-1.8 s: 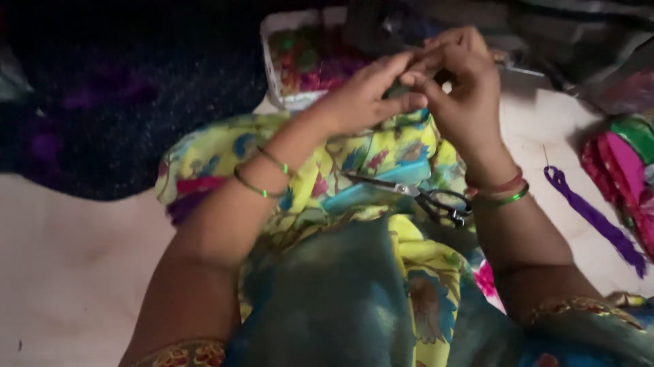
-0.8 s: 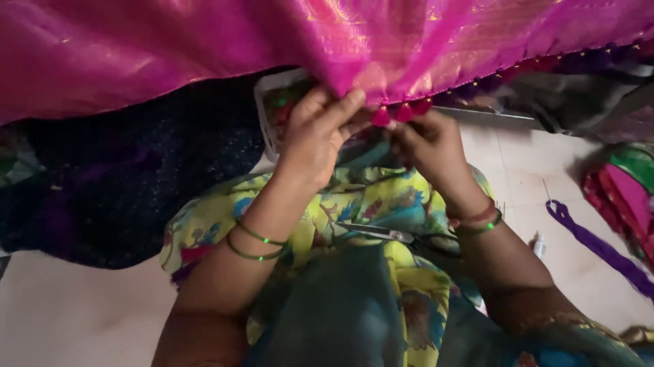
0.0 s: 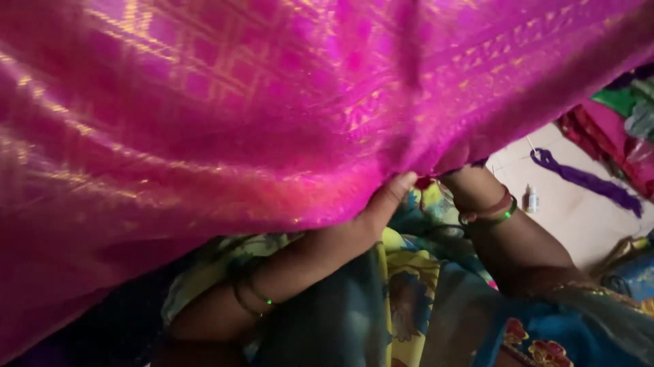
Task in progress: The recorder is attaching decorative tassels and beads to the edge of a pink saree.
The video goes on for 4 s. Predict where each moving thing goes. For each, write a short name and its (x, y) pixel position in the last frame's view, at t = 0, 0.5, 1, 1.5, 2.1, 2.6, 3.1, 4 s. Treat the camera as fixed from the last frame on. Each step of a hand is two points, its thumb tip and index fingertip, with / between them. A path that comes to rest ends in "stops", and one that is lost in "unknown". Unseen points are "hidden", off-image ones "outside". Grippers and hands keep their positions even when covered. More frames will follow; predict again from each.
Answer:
pink saree: (327, 112) (297, 85) (283, 65) (271, 68) (256, 70) (252, 63) (257, 64) (253, 59)
purple tassel thread bundle: hidden (464, 144) (437, 153) (393, 153) (318, 152) (301, 184) (300, 167) (300, 134)
left hand: (412, 183)/(409, 159) (337, 111)/(359, 99) (311, 81)/(336, 66) (271, 110)/(286, 97) (295, 133)/(296, 119) (295, 129)/(309, 122) (318, 121)/(325, 117) (292, 102)/(313, 95)
right hand: (413, 131)/(413, 111) (491, 137)/(480, 125) (402, 175)/(400, 164) (338, 115)/(333, 113) (337, 127)/(325, 122) (326, 150)/(313, 127) (330, 116)/(327, 92) (343, 51)/(362, 42)

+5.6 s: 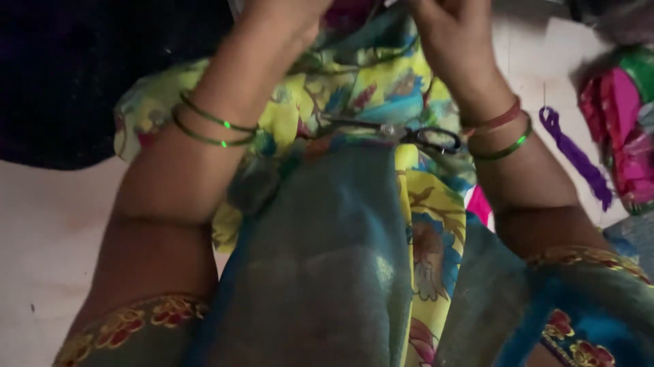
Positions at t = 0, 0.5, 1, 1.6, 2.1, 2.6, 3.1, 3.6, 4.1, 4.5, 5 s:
purple tassel thread bundle: hidden hidden outside outside outside outside outside (391, 9) (397, 18) (396, 6) outside
light blue comb: (380, 113) (354, 137) (418, 20) (413, 14) (408, 76) (387, 133) stops
right hand: outside (378, 132)/(360, 116) (493, 5)/outside outside (450, 77)/(437, 55) outside outside (405, 13)/(390, 22) unknown

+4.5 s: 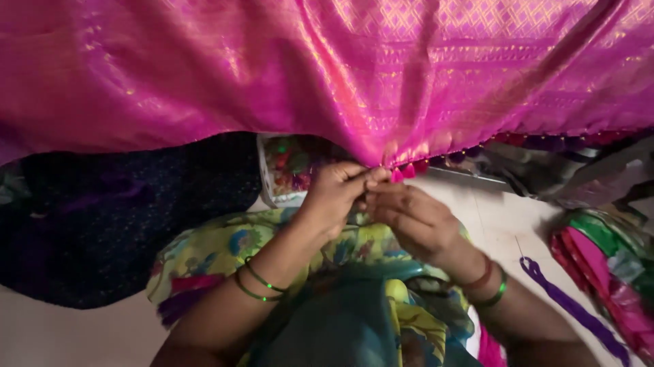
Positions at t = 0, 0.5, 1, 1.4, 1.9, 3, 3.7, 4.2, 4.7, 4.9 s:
pink saree: (342, 73) (363, 127) (359, 127) (361, 128) (357, 128) (355, 128) (313, 112) (350, 117) (328, 107) (325, 113)
purple tassel thread bundle: (374, 186) (372, 178) (372, 178) (375, 181) (375, 176) hidden hidden (373, 166) hidden hidden
left hand: (378, 173)/(384, 178) (371, 162)/(378, 169) (365, 161)/(375, 164) (367, 162)/(378, 165) (368, 160)/(379, 163) (376, 168)/(372, 177) (364, 163)/(363, 150) (368, 170)/(371, 168) (369, 169)/(364, 163) (374, 172)/(371, 167)
right hand: (388, 210)/(376, 203) (404, 215)/(396, 212) (393, 215)/(392, 212) (405, 215)/(402, 213) (438, 195)/(433, 191) (411, 193)/(409, 176) (364, 145)/(362, 136) (390, 170)/(389, 159) (366, 154)/(355, 145) (380, 161)/(372, 149)

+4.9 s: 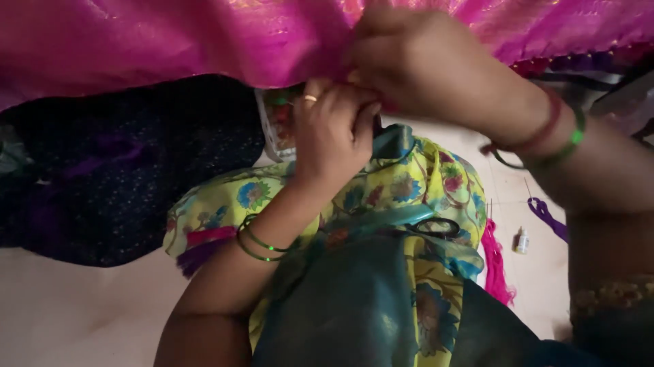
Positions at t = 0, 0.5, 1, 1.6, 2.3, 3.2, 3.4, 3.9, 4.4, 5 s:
pink saree: (307, 37) (340, 33) (331, 30) (325, 34) (329, 35) (330, 43) (335, 42) (338, 39) (334, 37) (333, 43)
purple tassel thread bundle: hidden hidden (357, 103) (350, 111) hidden hidden hidden (347, 112) stops
thin gold thread: hidden hidden hidden (353, 98) hidden hidden hidden (354, 101) (347, 101) (368, 104)
left hand: (369, 106)/(365, 101) (365, 102)/(364, 97) (370, 100)/(367, 94) (341, 100)/(332, 99) (357, 113)/(352, 109) (346, 108)/(344, 105) (353, 120)/(351, 116) (352, 127)/(354, 113) (331, 104)/(328, 100) (357, 108)/(353, 103)
right hand: (375, 88)/(365, 74) (406, 110)/(388, 105) (378, 82)/(375, 67) (365, 94)/(362, 97) (364, 102)/(369, 94) (361, 107)/(357, 93) (370, 95)/(369, 87) (366, 113)/(369, 111) (372, 105)/(367, 96) (380, 116)/(369, 106)

